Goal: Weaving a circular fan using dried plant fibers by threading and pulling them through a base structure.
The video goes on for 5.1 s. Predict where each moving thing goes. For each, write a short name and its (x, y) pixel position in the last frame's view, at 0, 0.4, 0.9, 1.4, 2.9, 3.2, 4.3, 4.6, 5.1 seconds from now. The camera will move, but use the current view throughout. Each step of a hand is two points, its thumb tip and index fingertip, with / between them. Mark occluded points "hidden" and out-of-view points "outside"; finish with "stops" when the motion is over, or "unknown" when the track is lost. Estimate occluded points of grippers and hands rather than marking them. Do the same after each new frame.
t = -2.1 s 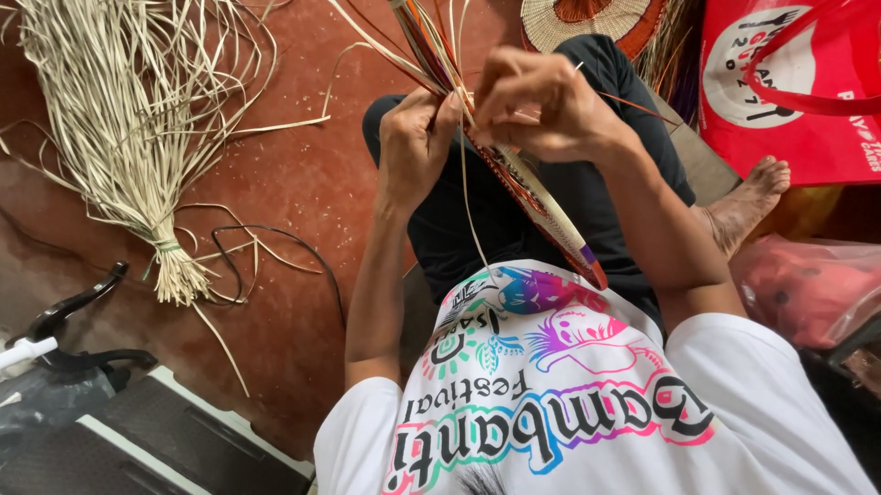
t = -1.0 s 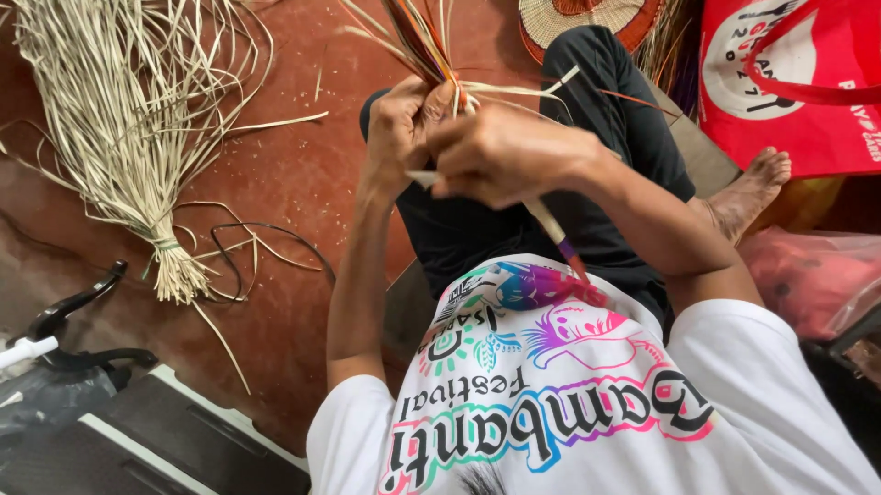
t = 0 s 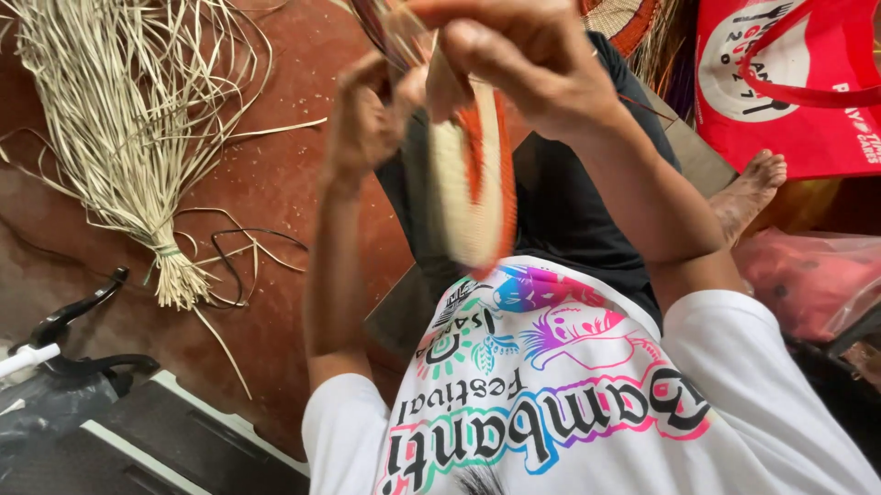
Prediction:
round woven fan with fiber handle: (465, 158) (440, 183) (464, 176) (470, 177) (465, 183) (471, 175) (467, 176) stops
left hand: (422, 79)/(432, 66) (420, 104)/(423, 93) (457, 96)/(453, 92) (479, 96)/(476, 87) (483, 95)/(472, 96) (490, 110)/(475, 95) (473, 91)/(458, 90) (484, 90)/(468, 95) (486, 93)/(467, 101)
right hand: (459, 42)/(414, 26) (454, 134)/(458, 116) (480, 74)/(478, 56) (469, 58)/(473, 69) (498, 167)/(495, 173) (504, 73)/(513, 75) (565, 65)/(527, 70) (477, 157)/(483, 159) (495, 140)/(485, 143)

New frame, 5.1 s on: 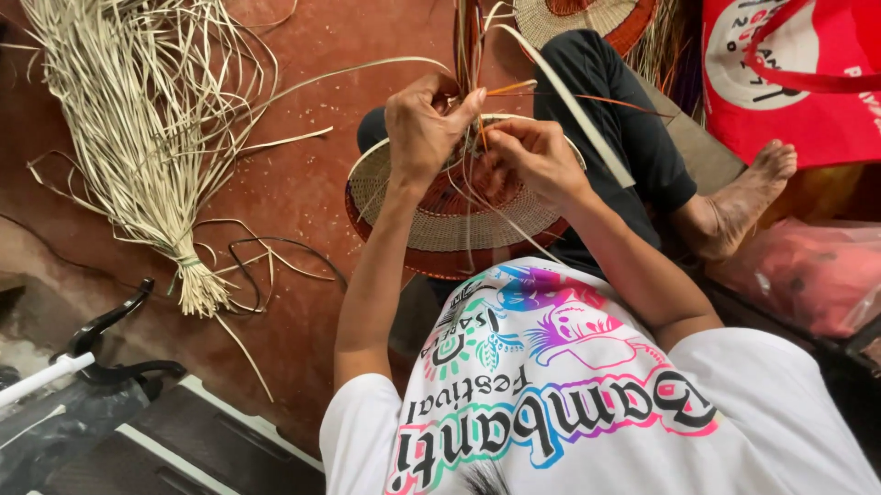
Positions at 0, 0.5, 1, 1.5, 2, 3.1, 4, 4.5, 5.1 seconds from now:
round woven fan with fiber handle: (465, 182) (468, 186) (509, 137) (523, 157) (521, 163) (506, 181) (485, 181) (461, 196) (472, 187)
left hand: (480, 92)/(462, 101) (483, 96)/(466, 100) (500, 49)/(489, 39) (482, 75)/(471, 76) (478, 94)/(472, 86) (442, 110)/(449, 106) (428, 97)/(428, 101) (445, 124)/(439, 113) (435, 126)/(424, 115)
right hand: (492, 138)/(482, 141) (489, 139)/(488, 142) (519, 152)/(507, 134) (520, 94)/(521, 80) (491, 104)/(503, 102) (492, 58)/(480, 58) (446, 159)/(449, 125) (443, 103)/(415, 98) (438, 139)/(452, 125)

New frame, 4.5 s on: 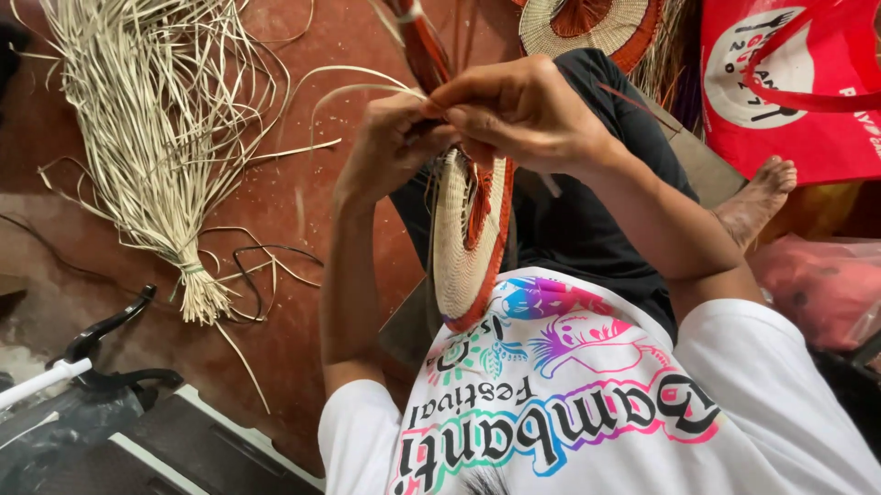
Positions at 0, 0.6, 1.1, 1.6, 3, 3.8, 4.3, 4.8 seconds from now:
round woven fan with fiber handle: (471, 206) (480, 200) (480, 188) (487, 190) (485, 192) (488, 193) (514, 191) (536, 187)
left hand: (458, 139)/(452, 128) (447, 140)/(436, 129) (463, 117)/(462, 112) (466, 127)/(463, 115) (469, 123)/(461, 120) (473, 122)/(462, 122) (497, 114)/(488, 113) (517, 116)/(512, 96)
right hand: (459, 118)/(432, 113) (450, 153)/(463, 140) (483, 115)/(481, 96) (471, 78)/(483, 88) (488, 91)/(485, 86) (494, 127)/(507, 129) (581, 52)/(568, 44) (541, 64)/(537, 68)

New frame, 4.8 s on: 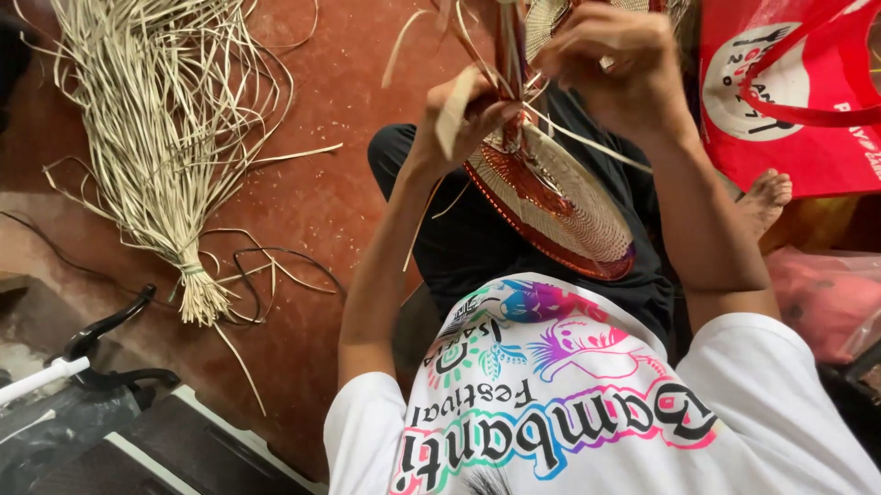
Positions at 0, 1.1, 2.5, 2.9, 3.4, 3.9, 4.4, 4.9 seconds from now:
round woven fan with fiber handle: (537, 186) (517, 183) (473, 204) (474, 197) (477, 190) (491, 190) stops
left hand: (519, 115)/(514, 96) (477, 123)/(472, 116) (450, 134)/(454, 114) (440, 142)/(450, 130) (452, 113)/(448, 113) (467, 117)/(467, 106) (476, 125)/(467, 123) (484, 119)/(477, 106)
right hand: (544, 64)/(541, 67) (522, 77)/(495, 82) (473, 112)/(460, 121) (496, 91)/(465, 105) (481, 137)/(485, 136) (477, 98)/(476, 104) (499, 126)/(497, 132) (509, 102)/(509, 114)

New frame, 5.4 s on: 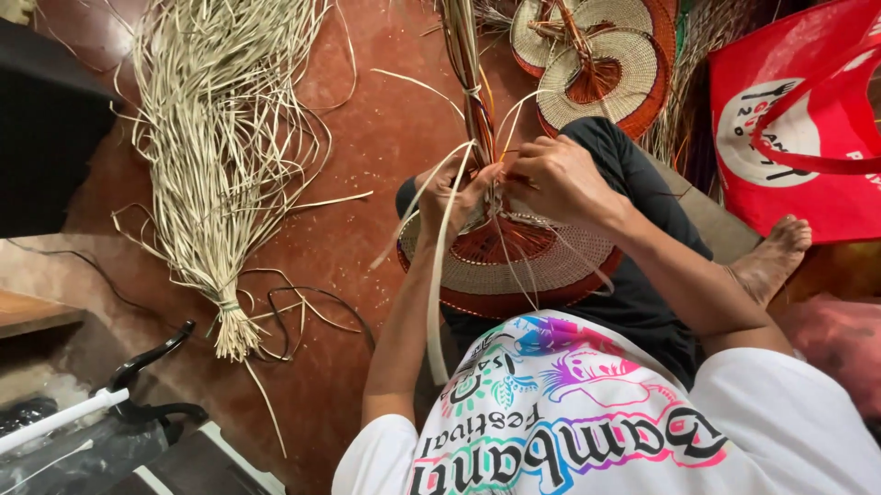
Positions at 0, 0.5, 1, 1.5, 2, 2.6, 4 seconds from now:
round woven fan with fiber handle: (505, 241) (545, 216) (527, 212) (527, 215) (513, 218) (514, 220) (509, 233)
left hand: (502, 166)/(485, 168) (523, 152)/(510, 151) (486, 153)/(486, 147) (478, 153)/(479, 152) (475, 161)/(480, 151) (476, 165)/(478, 162) (483, 167)/(485, 157)
right hand: (506, 187)/(518, 180) (658, 94)/(583, 83) (548, 120)/(551, 120) (486, 127)/(496, 141) (485, 202)/(484, 177) (478, 140)/(459, 141) (482, 170)/(491, 166)

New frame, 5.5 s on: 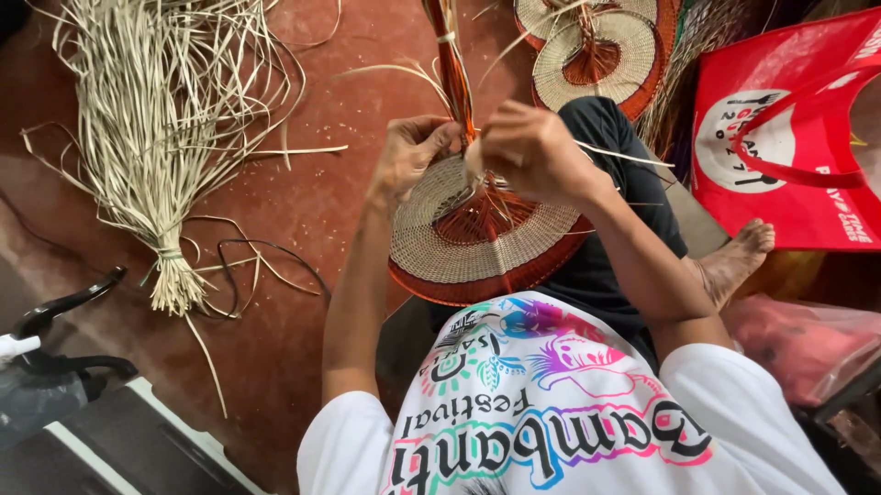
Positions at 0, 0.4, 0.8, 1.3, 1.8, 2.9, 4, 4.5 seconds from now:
round woven fan with fiber handle: (485, 217) (488, 216) (493, 215) (497, 218) (511, 213) (539, 203) (555, 210) (525, 190)
left hand: (460, 133)/(461, 130) (465, 147)/(462, 133) (478, 150)/(464, 138) (486, 129)/(469, 139) (508, 147)/(493, 138) (493, 115)/(495, 121) (531, 129)/(509, 126) (497, 117)/(497, 121)
right hand: (490, 156)/(486, 165) (494, 136)/(475, 134) (475, 128)/(475, 127) (493, 197)/(495, 194) (543, 108)/(520, 106) (511, 114)/(513, 85) (551, 111)/(527, 113) (560, 90)/(565, 108)

